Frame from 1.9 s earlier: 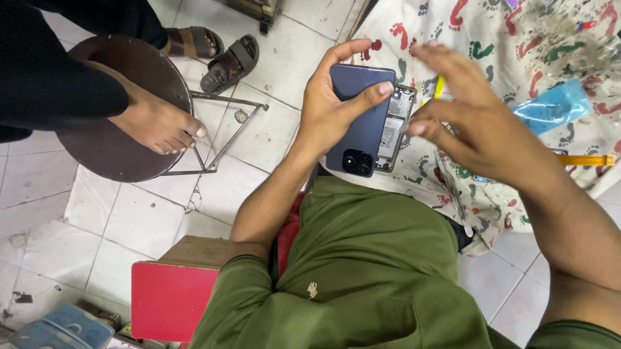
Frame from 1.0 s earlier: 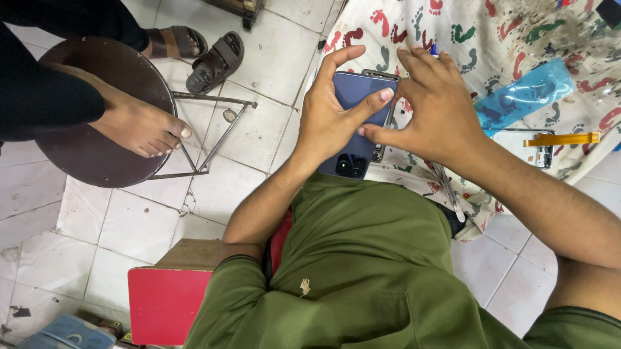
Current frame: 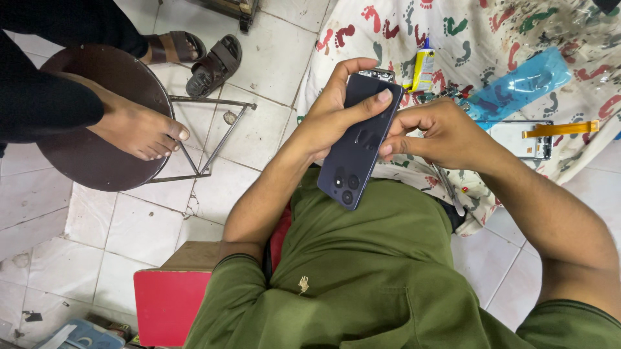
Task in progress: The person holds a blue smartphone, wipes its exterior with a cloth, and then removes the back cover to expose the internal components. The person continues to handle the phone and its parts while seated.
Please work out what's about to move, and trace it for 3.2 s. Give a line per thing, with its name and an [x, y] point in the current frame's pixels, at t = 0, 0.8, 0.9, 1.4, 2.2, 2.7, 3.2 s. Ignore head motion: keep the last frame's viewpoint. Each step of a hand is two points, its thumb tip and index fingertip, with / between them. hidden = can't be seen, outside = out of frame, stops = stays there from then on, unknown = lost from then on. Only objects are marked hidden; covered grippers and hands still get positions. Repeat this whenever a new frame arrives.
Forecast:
blue smartphone: [360, 139] [367, 159] [367, 161] [360, 159] [366, 130] [370, 125] [374, 121]
left hand: [385, 96]/[375, 63] [379, 136]/[402, 94] [380, 139]/[404, 93] [370, 140]/[399, 68] [393, 130]/[351, 53] [398, 130]/[354, 56] [396, 128]/[356, 66]
right hand: [386, 149]/[388, 152] [384, 162]/[384, 155] [384, 167]/[391, 154] [386, 149]/[410, 133] [389, 112]/[387, 74] [403, 117]/[389, 81] [397, 114]/[392, 76]

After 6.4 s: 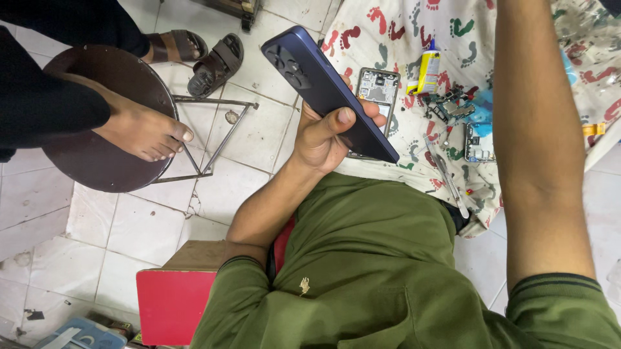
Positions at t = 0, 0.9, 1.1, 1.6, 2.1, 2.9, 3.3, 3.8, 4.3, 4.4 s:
blue smartphone: [330, 94] [310, 101] [312, 98] [317, 101] [319, 87] [323, 86] [328, 110] [343, 95] [333, 80] [333, 81]
left hand: [352, 109]/[355, 79] [344, 116]/[334, 81] [350, 120]/[339, 86] [375, 115]/[378, 101] [374, 101]/[368, 83] [376, 108]/[378, 92] [367, 146]/[376, 131] [376, 123]/[378, 89] [369, 96]/[373, 82] [369, 96]/[374, 83]
right hand: outside [378, 136]/[412, 108] [389, 134]/[551, 81] [400, 127]/[489, 97] [418, 110]/[416, 105] [449, 114]/[491, 79] [408, 150]/[395, 88] [381, 136]/[383, 92] [395, 129]/[412, 106] [396, 130]/[412, 108]

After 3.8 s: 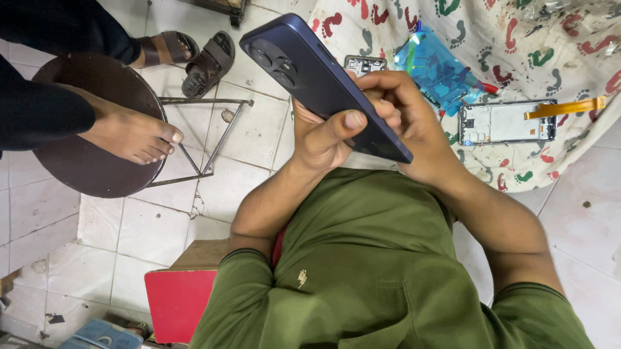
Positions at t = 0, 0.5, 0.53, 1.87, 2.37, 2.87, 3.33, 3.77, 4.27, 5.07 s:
blue smartphone: [324, 89] [312, 75] [313, 75] [312, 61] [304, 56] [318, 64] [332, 80] [328, 83] [332, 93] [330, 127]
left hand: [358, 116]/[359, 80] [348, 88]/[354, 73] [348, 88]/[355, 74] [325, 55]/[332, 35] [313, 42]/[321, 23] [324, 56]/[335, 34] [336, 104]/[347, 75] [367, 97]/[364, 77] [377, 114]/[372, 102] [363, 171]/[356, 111]
right hand: [367, 128]/[367, 82] [382, 121]/[397, 95] [384, 121]/[398, 97] unknown

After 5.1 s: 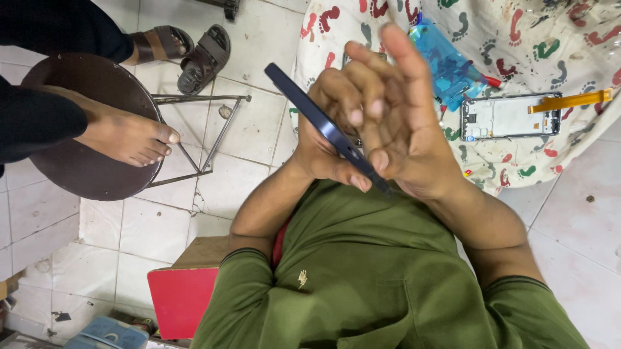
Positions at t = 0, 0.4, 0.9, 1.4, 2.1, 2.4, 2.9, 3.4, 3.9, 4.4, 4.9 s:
blue smartphone: [328, 129] [341, 128] [348, 71] [355, 74] stops
left hand: [363, 174]/[356, 113] [370, 180]/[395, 101] [380, 80]/[381, 78] [392, 83]/[388, 84] [388, 75]/[387, 76] [396, 81]/[392, 83] [400, 88]/[393, 89] [401, 89]/[392, 88] [400, 92]/[392, 92] [398, 91]/[393, 89] [400, 85]/[391, 84]
right hand: [379, 163]/[397, 39] [367, 140]/[360, 76] [425, 121]/[415, 89] [385, 122]/[402, 110] [394, 114]/[396, 96] [395, 106]/[401, 102] [406, 107]/[403, 96] [407, 122]/[406, 106] [398, 122]/[405, 105] [400, 123]/[407, 106] [400, 122]/[402, 101]

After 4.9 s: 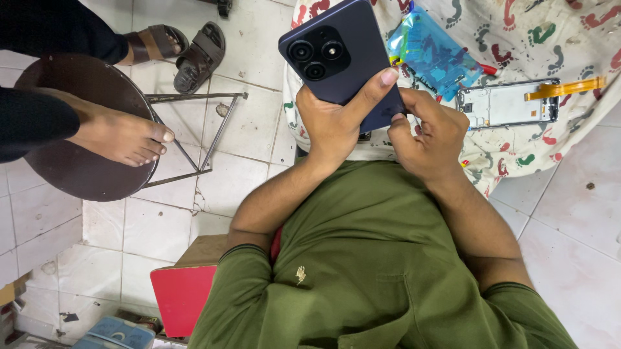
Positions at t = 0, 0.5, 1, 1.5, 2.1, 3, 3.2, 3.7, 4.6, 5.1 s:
left hand: [389, 74]/[381, 73] [389, 73]/[380, 77] [393, 76]/[383, 76] [394, 79]/[384, 78] [395, 84]/[385, 85] [393, 85]/[383, 83] [395, 88]/[384, 88] [393, 86]/[382, 86] [390, 76]/[383, 79] [393, 80]/[385, 79]
right hand: [394, 112]/[396, 90] [400, 115]/[397, 95] [402, 115]/[399, 99] [401, 115]/[404, 107] [391, 115]/[406, 110] [388, 111]/[396, 101] [380, 113]/[401, 104] [377, 117]/[398, 105] [384, 106]/[398, 102] [390, 102]/[397, 98]

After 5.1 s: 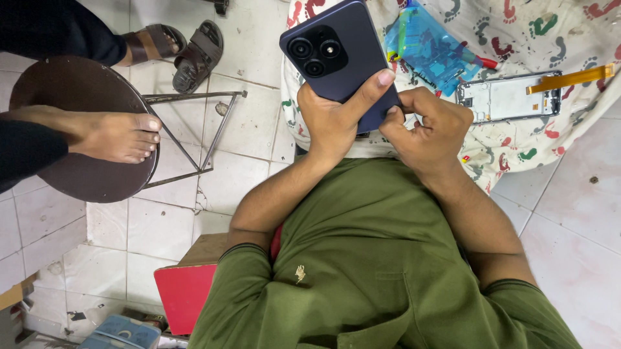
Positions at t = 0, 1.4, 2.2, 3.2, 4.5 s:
blue smartphone: [343, 65] [311, 68] [308, 86] [301, 126] [305, 116]
left hand: [386, 76]/[379, 74] [322, 88]/[330, 43] [333, 109]/[343, 86] [341, 145]/[346, 116] [352, 133]/[352, 116]
right hand: [385, 98]/[392, 93] outside unknown

